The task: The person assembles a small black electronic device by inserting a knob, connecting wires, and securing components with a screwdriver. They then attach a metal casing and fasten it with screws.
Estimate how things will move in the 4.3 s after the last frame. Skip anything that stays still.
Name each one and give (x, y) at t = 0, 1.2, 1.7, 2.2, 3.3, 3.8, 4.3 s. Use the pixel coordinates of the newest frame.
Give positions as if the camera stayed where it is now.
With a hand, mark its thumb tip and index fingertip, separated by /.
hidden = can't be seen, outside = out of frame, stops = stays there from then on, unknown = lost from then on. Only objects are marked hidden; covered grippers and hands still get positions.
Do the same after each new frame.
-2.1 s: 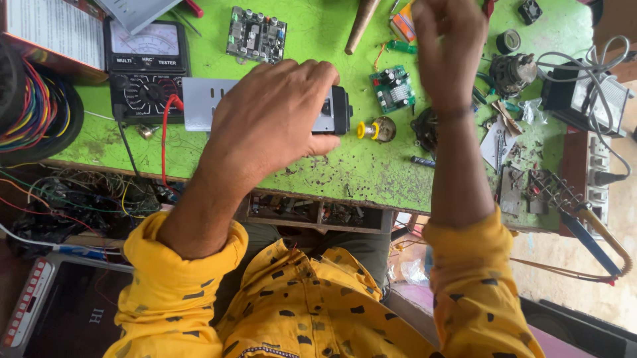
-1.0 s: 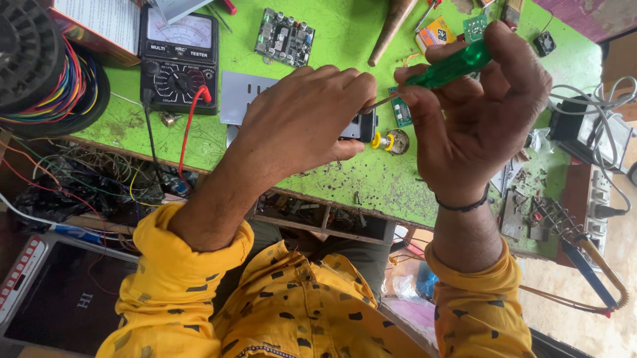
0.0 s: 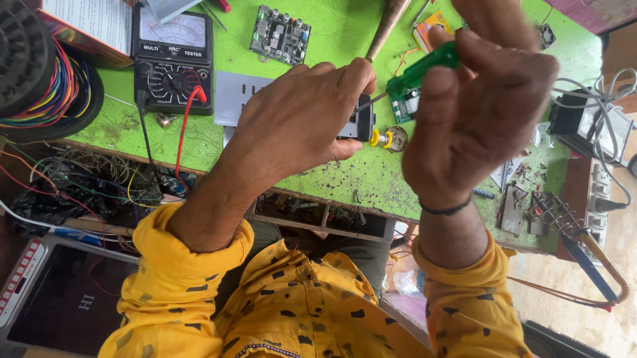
black electronic device with grey slotted metal casing: (293, 110) (292, 110) (292, 109) (292, 109) (340, 87) (366, 139) (345, 149)
green-handled screwdriver: (414, 76) (408, 65) (405, 61) (404, 61) (434, 173) hidden hidden
left hand: (357, 149)/(357, 86) (358, 149)/(363, 81) (358, 147)/(363, 78) (358, 149)/(362, 78) (332, 114)/(321, 25) (279, 132)/(285, 100) (317, 162)/(287, 84)
right hand: (431, 71)/(475, 42) (426, 48)/(476, 24) (418, 42)/(468, 30) (411, 55)/(462, 43) (474, 142)/(453, 137) (395, 169)/(403, 157) (386, 171)/(399, 137)

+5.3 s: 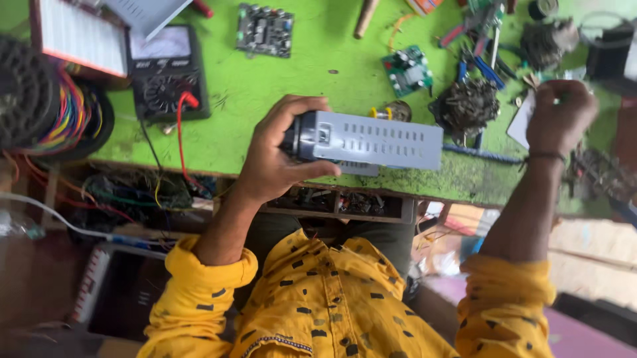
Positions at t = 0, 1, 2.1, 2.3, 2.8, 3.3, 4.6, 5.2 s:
black electronic device with grey slotted metal casing: (366, 141) (343, 152) (334, 150) stops
left hand: (337, 177)/(325, 107) (353, 181)/(338, 122) (355, 179)/(337, 120) stops
right hand: (546, 90)/(545, 80) (348, 151)/(337, 145) (343, 156)/(339, 143) (341, 156)/(337, 139) (346, 156)/(341, 143) (337, 156)/(340, 142) (344, 152)/(344, 143) (349, 152)/(345, 141)

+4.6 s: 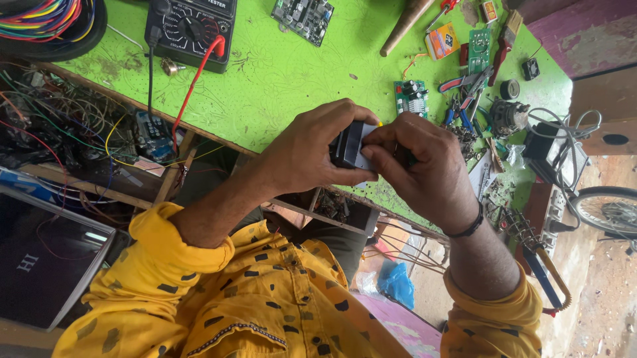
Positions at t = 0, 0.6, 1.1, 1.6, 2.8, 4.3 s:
black electronic device with grey slotted metal casing: (359, 147) (359, 147) (359, 148) (359, 148) (398, 160) (365, 159)
green-handled screwdriver: hidden (413, 162) (412, 163) (413, 162) (459, 115) (449, 122)
left hand: (372, 181)/(373, 122) (372, 179)/(373, 121) (373, 180)/(373, 121) (374, 180)/(374, 121) (371, 177)/(379, 132) (358, 177)/(360, 137)
right hand: (371, 154)/(374, 145) (375, 155)/(375, 144) (371, 156)/(376, 144) (372, 154)/(375, 144) (468, 101)/(502, 79) (408, 123)/(461, 54)

